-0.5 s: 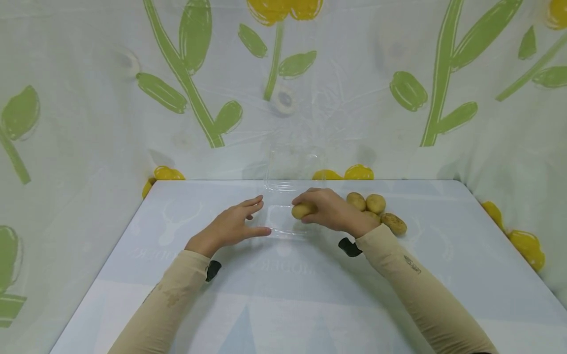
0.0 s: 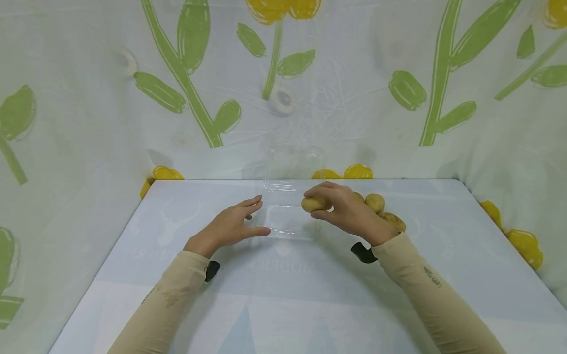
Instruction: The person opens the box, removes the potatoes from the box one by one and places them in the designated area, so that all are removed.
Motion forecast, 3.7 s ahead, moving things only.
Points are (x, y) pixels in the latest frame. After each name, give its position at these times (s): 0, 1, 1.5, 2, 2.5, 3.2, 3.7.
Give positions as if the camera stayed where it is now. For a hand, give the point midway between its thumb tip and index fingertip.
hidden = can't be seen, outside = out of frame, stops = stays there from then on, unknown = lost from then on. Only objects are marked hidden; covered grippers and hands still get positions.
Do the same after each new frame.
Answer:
small yellow potato: (315, 204) (358, 210) (373, 214) (376, 223) (376, 228) (373, 233) hidden
right hand: (307, 208) (352, 213) (370, 216) (373, 226) (373, 231) (371, 237) unknown

